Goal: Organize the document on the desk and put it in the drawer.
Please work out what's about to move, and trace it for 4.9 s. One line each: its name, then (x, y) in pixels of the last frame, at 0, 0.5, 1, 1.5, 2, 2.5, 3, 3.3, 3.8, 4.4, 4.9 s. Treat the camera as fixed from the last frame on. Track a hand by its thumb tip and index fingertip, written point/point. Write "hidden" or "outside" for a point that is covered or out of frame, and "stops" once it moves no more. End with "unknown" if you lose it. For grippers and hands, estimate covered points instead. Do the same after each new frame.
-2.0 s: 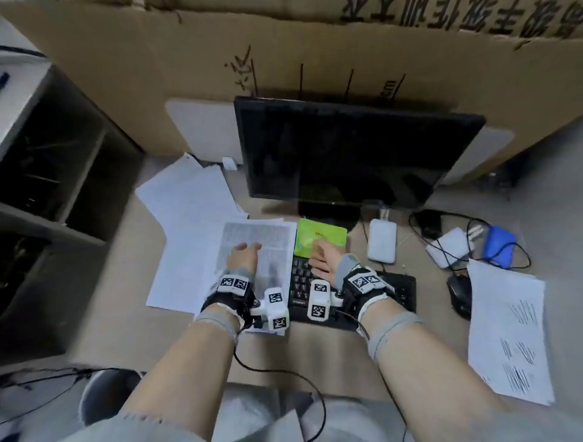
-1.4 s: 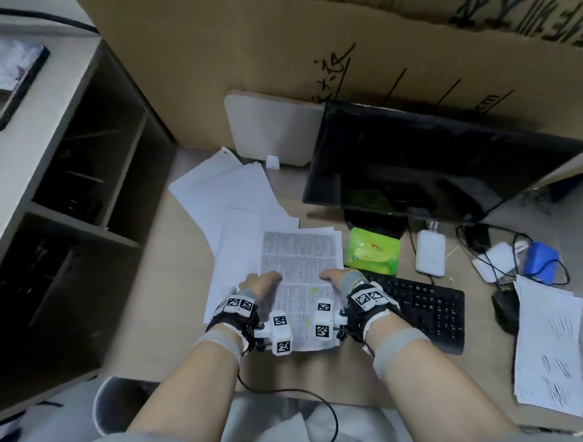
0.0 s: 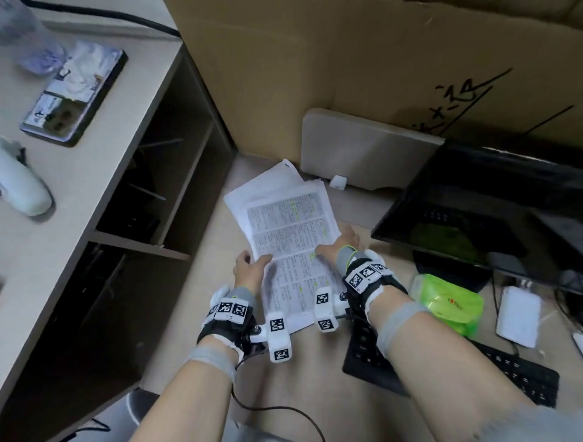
stack of printed papers: (293, 251) (289, 272) (366, 258) outside outside outside (578, 356) outside outside outside outside
left hand: (271, 252)/(252, 253) (270, 283)/(262, 278) (328, 272)/(320, 255) (533, 336)/(549, 332) (556, 380)/(548, 352) (562, 353)/(555, 331) (525, 351)/(516, 334) outside outside outside outside
right hand: (314, 250)/(346, 231) (329, 274)/(323, 269) (411, 286)/(407, 266) outside outside outside outside outside outside outside outside

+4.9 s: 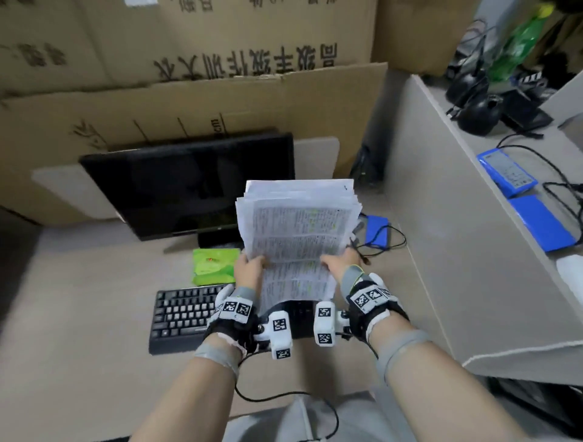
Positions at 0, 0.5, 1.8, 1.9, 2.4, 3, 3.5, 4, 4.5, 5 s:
stack of printed papers: (296, 242) (219, 263) (190, 263) (164, 269) (39, 304) (25, 319) (1, 283) outside outside (67, 329)
left hand: (270, 261)/(265, 253) (186, 281)/(186, 272) (143, 285)/(144, 284) (119, 294)/(118, 290) (7, 333)/(1, 332) outside outside outside outside (43, 345)/(45, 358)
right hand: (318, 258)/(337, 253) (252, 269)/(258, 270) (219, 270)/(235, 270) (198, 270)/(212, 272) (92, 291)/(96, 286) (58, 310)/(72, 302) (39, 267)/(47, 258) (29, 267)/(31, 255) (50, 265)/(78, 262) (99, 320)/(135, 316)

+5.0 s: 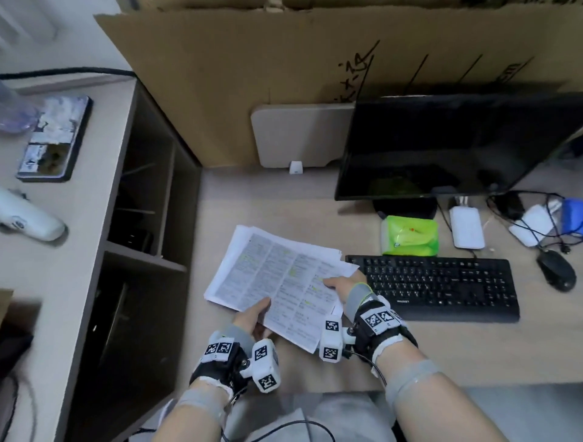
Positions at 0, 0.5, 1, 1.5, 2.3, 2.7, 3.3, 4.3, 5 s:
stack of printed papers: (282, 284) (292, 291) (293, 286) (292, 250) (263, 263) (261, 264) (294, 236) (269, 254) (206, 199)
left hand: (270, 299)/(267, 310) (228, 308)/(226, 307) (241, 309)/(243, 303) (241, 256)/(236, 254) (215, 280)/(210, 271) (215, 279)/(209, 277) (250, 256)/(231, 271) (227, 260)/(229, 257) (187, 278)/(191, 280)
right hand: (319, 281)/(338, 279) (338, 281)/(350, 275) (325, 293)/(336, 287) (342, 259)/(346, 250) (314, 262)/(313, 242) (305, 264)/(311, 258) (333, 251)/(337, 245) (297, 246)/(291, 244) (231, 206)/(228, 206)

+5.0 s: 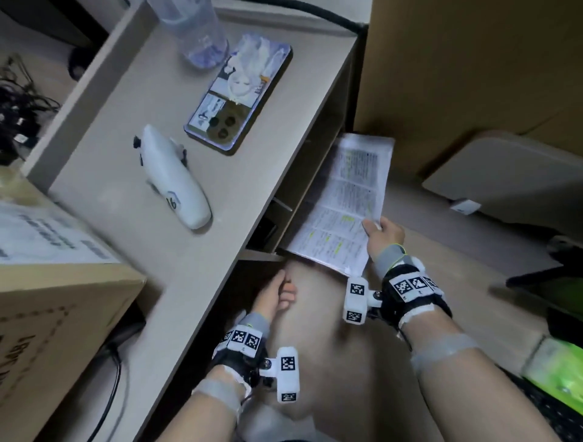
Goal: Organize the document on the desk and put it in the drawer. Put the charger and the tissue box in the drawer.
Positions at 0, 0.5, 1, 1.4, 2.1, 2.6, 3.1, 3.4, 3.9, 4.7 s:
stack of printed papers: (342, 202) (312, 206) (306, 203) stops
left hand: (283, 272)/(287, 280) (275, 272)/(282, 272) (282, 273)/(282, 271) (287, 277)/(286, 269) (524, 415)/(527, 401) outside outside outside outside outside
right hand: (364, 223)/(360, 221) (309, 213)/(312, 205) (311, 214)/(319, 192) (319, 224)/(311, 201) outside outside outside outside outside outside

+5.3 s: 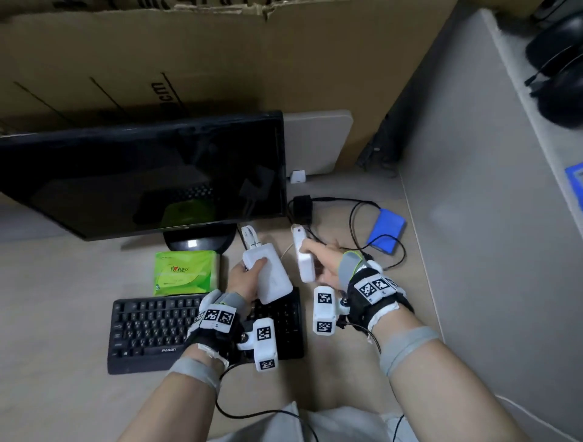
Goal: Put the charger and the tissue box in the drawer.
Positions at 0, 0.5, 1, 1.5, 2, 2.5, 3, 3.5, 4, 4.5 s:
white charger with cable loop: (268, 272) (212, 296) (84, 315) (23, 375) (8, 363) outside outside outside outside outside
white charger with cable loop: (303, 255) (235, 290) (122, 330) (55, 353) (4, 338) outside outside outside outside outside
left hand: (266, 254)/(262, 264) (214, 271)/(229, 281) (103, 313)/(121, 304) (28, 351)/(57, 342) outside/(9, 347) outside outside outside outside outside
right hand: (295, 254)/(321, 244) (219, 319)/(238, 267) (93, 307)/(118, 312) outside/(60, 330) outside/(42, 311) outside outside outside outside outside

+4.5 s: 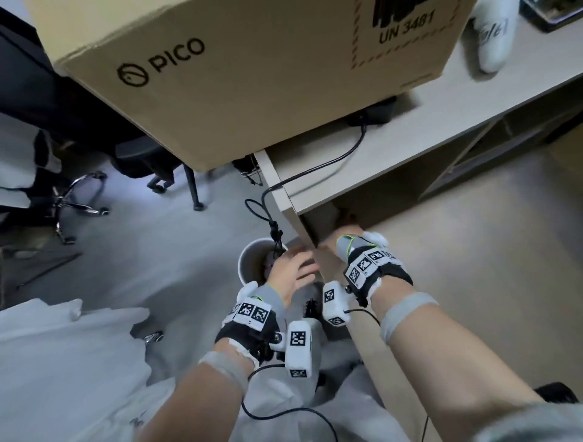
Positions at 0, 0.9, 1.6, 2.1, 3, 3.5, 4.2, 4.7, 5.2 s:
white charger with cable loop: (342, 247) (317, 218) stops
white charger with cable loop: (346, 235) (318, 209) stops
green tissue pack: outside outside outside outside (554, 372) (416, 252) (385, 189) (383, 184) (383, 184)
left hand: (309, 254)/(309, 250) (330, 255)/(332, 255) outside outside (572, 386)/(530, 343) (425, 281)/(413, 280) (410, 226)/(412, 214) (473, 277)/(478, 271) outside
right hand: (316, 230)/(340, 221) (346, 230)/(353, 223) outside outside outside (450, 270)/(450, 269) (456, 285)/(459, 285) (497, 316)/(499, 314) outside

